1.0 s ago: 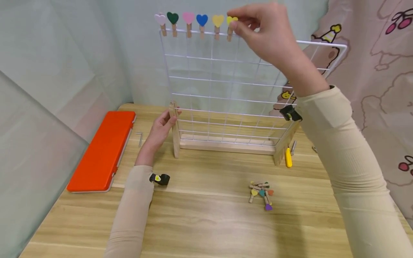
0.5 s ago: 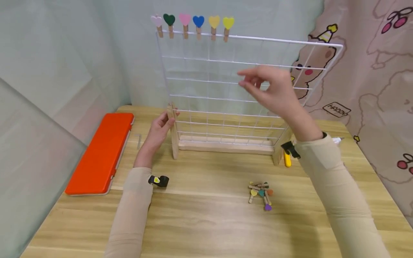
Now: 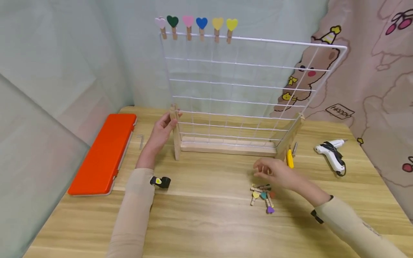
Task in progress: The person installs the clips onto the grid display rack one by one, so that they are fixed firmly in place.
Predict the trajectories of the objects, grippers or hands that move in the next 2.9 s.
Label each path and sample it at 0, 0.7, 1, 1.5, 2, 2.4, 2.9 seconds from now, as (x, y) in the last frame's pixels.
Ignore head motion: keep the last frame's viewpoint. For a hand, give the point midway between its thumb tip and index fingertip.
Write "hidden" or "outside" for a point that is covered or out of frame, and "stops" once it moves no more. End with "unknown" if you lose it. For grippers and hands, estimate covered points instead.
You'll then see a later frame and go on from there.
orange heart clip: (271, 195) (272, 195) (273, 195) (273, 193) (275, 189) (263, 141) (254, 64)
right hand: (248, 172) (263, 193) (265, 194) (265, 195) (266, 187) (258, 144) (252, 68)

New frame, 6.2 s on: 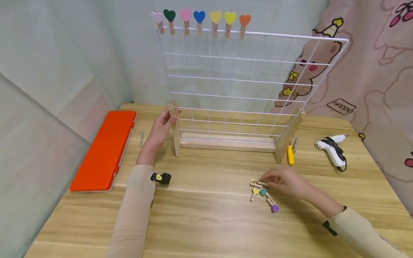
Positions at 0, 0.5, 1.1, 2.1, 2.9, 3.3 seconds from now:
dark green heart clip: (263, 183) (265, 184) (266, 184) (257, 116) (266, 21) (260, 29)
right hand: (258, 182) (259, 188) (261, 187) (252, 116) (263, 18) (259, 24)

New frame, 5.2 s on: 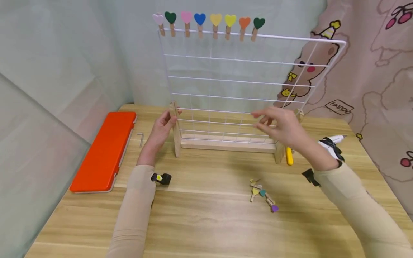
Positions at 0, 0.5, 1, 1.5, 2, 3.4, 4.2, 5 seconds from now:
teal heart clip: (262, 192) (262, 192) (261, 191) (260, 189) (260, 177) (278, 20) (270, 33) (271, 30)
right hand: (247, 121) (255, 188) (254, 192) (254, 192) (255, 176) (274, 12) (266, 22) (278, 33)

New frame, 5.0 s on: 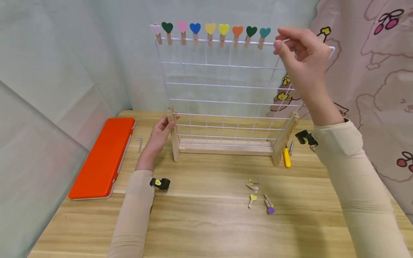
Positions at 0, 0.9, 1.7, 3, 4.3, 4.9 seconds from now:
yellow heart clip: (253, 182) (253, 182) (252, 182) (270, 92) (275, 39) (276, 37)
right hand: (269, 40) (258, 183) (244, 183) (261, 95) (272, 32) (271, 29)

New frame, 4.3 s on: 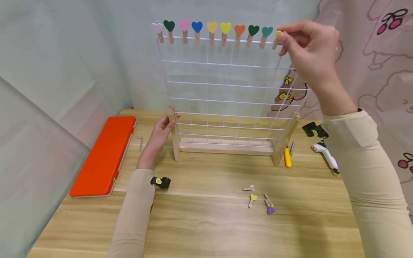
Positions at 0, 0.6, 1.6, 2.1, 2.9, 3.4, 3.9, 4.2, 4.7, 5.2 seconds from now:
yellow heart clip: (252, 200) (252, 200) (252, 200) (252, 200) (253, 204) (255, 184) (286, 99) (289, 65) (300, 36) (298, 39)
right hand: (275, 31) (274, 28) (242, 154) (247, 193) (249, 205) (252, 184) (282, 100) (288, 65) (302, 32) (301, 31)

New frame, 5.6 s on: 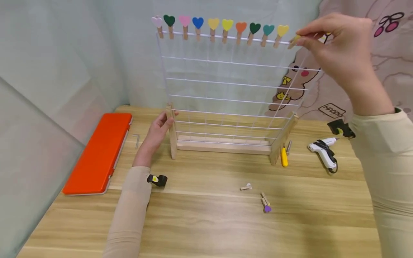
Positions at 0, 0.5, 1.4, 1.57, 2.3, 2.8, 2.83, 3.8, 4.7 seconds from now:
purple heart clip: (267, 206) (267, 206) (267, 206) (267, 206) (267, 206) (267, 207) (268, 206) (273, 179) (324, 47)
right hand: (295, 33) (291, 28) (284, 84) (261, 127) (255, 198) (262, 209) (262, 209) (269, 181) (317, 42)

